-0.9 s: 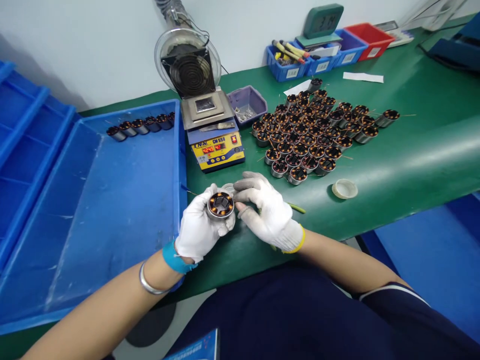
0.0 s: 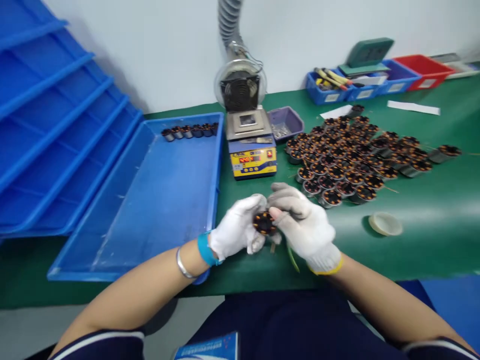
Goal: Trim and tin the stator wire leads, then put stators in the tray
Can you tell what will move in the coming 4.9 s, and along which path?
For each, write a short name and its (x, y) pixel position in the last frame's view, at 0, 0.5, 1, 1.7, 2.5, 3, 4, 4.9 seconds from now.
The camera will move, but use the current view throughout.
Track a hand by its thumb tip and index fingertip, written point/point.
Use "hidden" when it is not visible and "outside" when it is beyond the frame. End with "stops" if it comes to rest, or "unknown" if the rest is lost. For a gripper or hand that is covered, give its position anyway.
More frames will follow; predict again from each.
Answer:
copper-wound metal stator: (264, 222) (256, 233) (263, 214) (264, 217) (281, 210) (275, 202) (266, 194) (251, 94)
left hand: (269, 200)/(273, 222) (263, 193)/(265, 218) (281, 224)/(279, 219) (277, 232)/(264, 202) (260, 203)/(246, 215) (235, 172)/(231, 184) (241, 175)/(238, 176) (248, 179)/(247, 180)
right hand: (271, 209)/(268, 213) (261, 218)/(256, 224) (269, 205)/(270, 212) (266, 222)/(263, 201) (276, 215)/(282, 195) (274, 214)/(273, 192) (264, 191)/(258, 191) (246, 84)/(261, 95)

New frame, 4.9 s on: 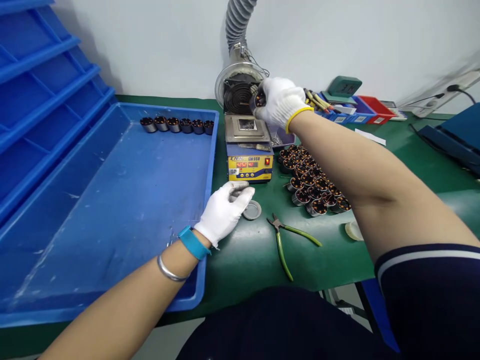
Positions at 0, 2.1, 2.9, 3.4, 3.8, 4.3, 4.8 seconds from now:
copper-wound metal stator: (259, 100) (137, 128) stops
copper-wound metal stator: (300, 197) (300, 197) (304, 203) (281, 235) (301, 234) (278, 243) (283, 233)
left hand: (256, 188)/(249, 187) (144, 116)/(144, 121) (306, 230)/(287, 215) (284, 205)/(283, 240) (266, 195)/(247, 227) (262, 193)/(248, 221) (311, 234)/(288, 216)
right hand: (255, 90)/(265, 103) (313, 268)/(311, 259) (300, 208)/(295, 188) (299, 227)/(286, 215) (308, 233)/(305, 234) (294, 234)/(291, 232) (337, 204)/(331, 214)

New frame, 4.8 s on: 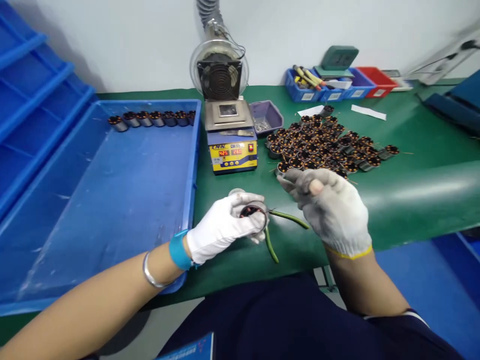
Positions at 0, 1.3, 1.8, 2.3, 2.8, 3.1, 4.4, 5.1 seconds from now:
copper-wound metal stator: (253, 217) (270, 205) (254, 196) (253, 193) (249, 195) (253, 126) (234, 116) (144, 141)
left hand: (275, 216)/(265, 201) (211, 164)/(215, 178) (209, 151)/(212, 165) (218, 157)/(215, 168) (217, 157)/(215, 169) (221, 161)/(219, 168) (228, 163)/(223, 165) (141, 134)/(144, 137)
right hand: (307, 184)/(304, 195) (266, 214)/(270, 197) (254, 205)/(252, 189) (252, 202)/(251, 183) (248, 195)/(245, 197) (252, 135)/(245, 131) (225, 137)/(237, 122) (273, 221)/(278, 205)

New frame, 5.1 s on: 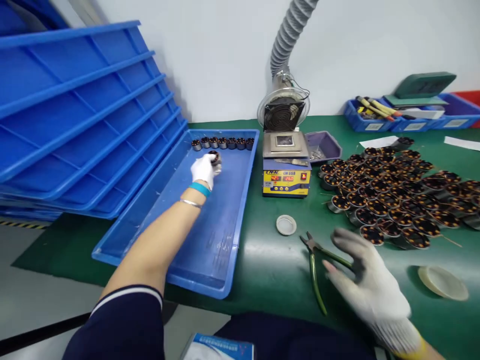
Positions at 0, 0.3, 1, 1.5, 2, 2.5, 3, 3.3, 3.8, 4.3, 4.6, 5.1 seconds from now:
copper-wound metal stator: (215, 159) (208, 155) (192, 147) stops
copper-wound metal stator: (371, 235) (371, 235) (371, 235) (341, 243) (323, 248) (312, 264) (311, 265) (300, 244) (301, 257) (317, 250) (319, 244) (313, 229)
right hand: (325, 258)/(332, 242) (341, 291)/(344, 274) (358, 266)/(368, 245) (345, 250)/(341, 223) (333, 238)/(325, 238) (317, 256)/(312, 260) (313, 251)/(309, 256) (353, 231)/(353, 241) (301, 274)/(288, 232) (310, 263)/(308, 241) (311, 254)/(314, 235) (313, 239)/(307, 213)

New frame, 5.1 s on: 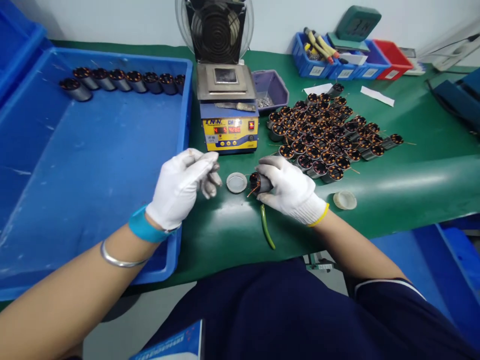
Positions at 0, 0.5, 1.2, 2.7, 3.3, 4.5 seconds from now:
copper-wound metal stator: (260, 183) (246, 180) (245, 173) (224, 25) hidden (234, 99)
left hand: (220, 154)/(210, 166) (224, 154)/(218, 164) (222, 152)/(217, 158) (231, 158)/(225, 160) (230, 153)/(223, 153) (248, 184)/(233, 161)
right hand: (261, 193)/(254, 169) (252, 189)/(248, 174) (244, 168)/(251, 165) (214, 42)/(234, 37) unknown

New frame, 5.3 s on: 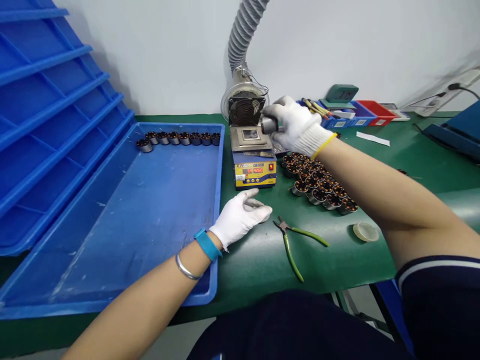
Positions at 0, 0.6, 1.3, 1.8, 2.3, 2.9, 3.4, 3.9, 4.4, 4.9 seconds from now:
copper-wound metal stator: (271, 124) (271, 199) (282, 200) (274, 205) (165, 155) (168, 145) stops
copper-wound metal stator: (299, 187) (299, 187) (299, 187) (299, 187) (299, 187) (299, 187) (301, 191) (300, 188) (281, 225) (269, 220)
left hand: (272, 207)/(258, 191) (262, 198)/(254, 194) (283, 220)/(264, 198) (286, 216)/(265, 204) (173, 147)/(170, 150) (186, 150)/(183, 150) (296, 228)/(288, 218) (294, 233)/(286, 225) (281, 198)/(281, 219) (265, 191)/(276, 219)
right hand: (272, 138)/(262, 117) (267, 208)/(270, 187) (269, 210)/(280, 190) (268, 219)/(275, 199) (277, 221)/(278, 207) (295, 200)/(297, 184) (297, 198)/(294, 186) (298, 195)/(296, 179) (292, 244)/(284, 206) (279, 243)/(277, 217)

